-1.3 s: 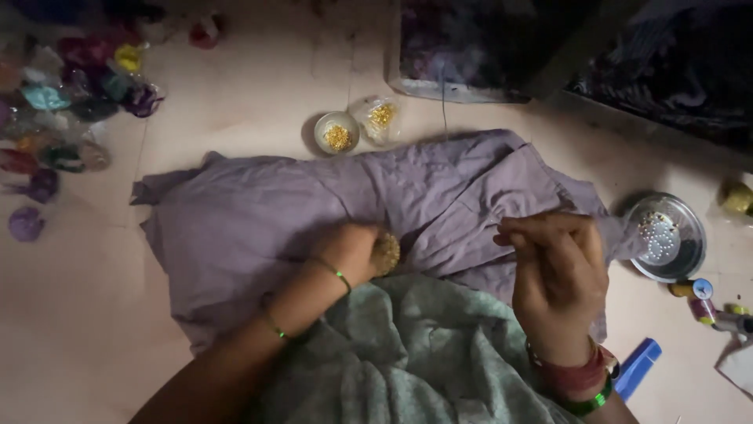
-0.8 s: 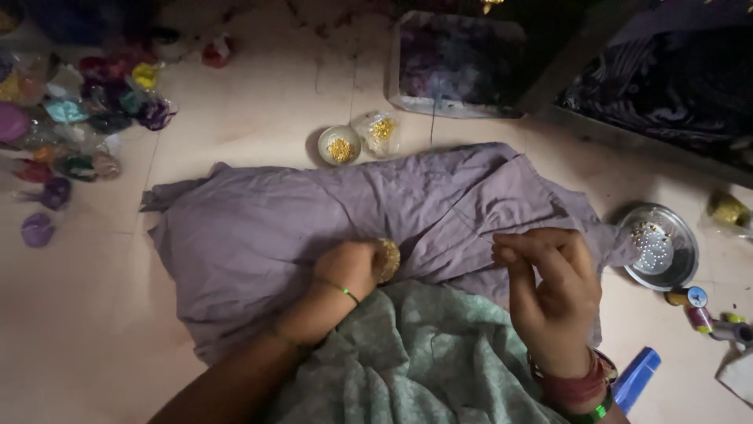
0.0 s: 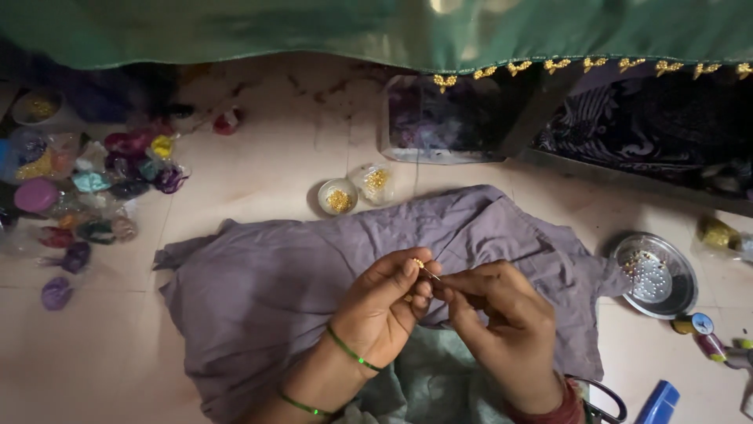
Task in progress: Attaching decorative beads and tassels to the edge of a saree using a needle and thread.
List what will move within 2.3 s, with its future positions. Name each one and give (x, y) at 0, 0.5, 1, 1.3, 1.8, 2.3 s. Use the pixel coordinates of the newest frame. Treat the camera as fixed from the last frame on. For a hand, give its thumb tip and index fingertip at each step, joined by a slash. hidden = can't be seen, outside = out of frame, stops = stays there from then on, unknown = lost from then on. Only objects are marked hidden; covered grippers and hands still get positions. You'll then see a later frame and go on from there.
sewing needle with thread: (433, 276) (446, 276) (420, 288) stops
small gold beads: (418, 264) (439, 276) (402, 280) (405, 284) (406, 285) (408, 293)
left hand: (408, 267)/(422, 257) (426, 279)/(436, 274) (394, 266)/(401, 218) (392, 275)/(392, 212) (393, 276)/(389, 205) (394, 282)/(392, 209)
right hand: (452, 296)/(450, 277) (445, 286)/(450, 265) (440, 306)/(440, 292) (431, 306)/(433, 291) (428, 308)/(426, 289) (427, 306)/(427, 287)

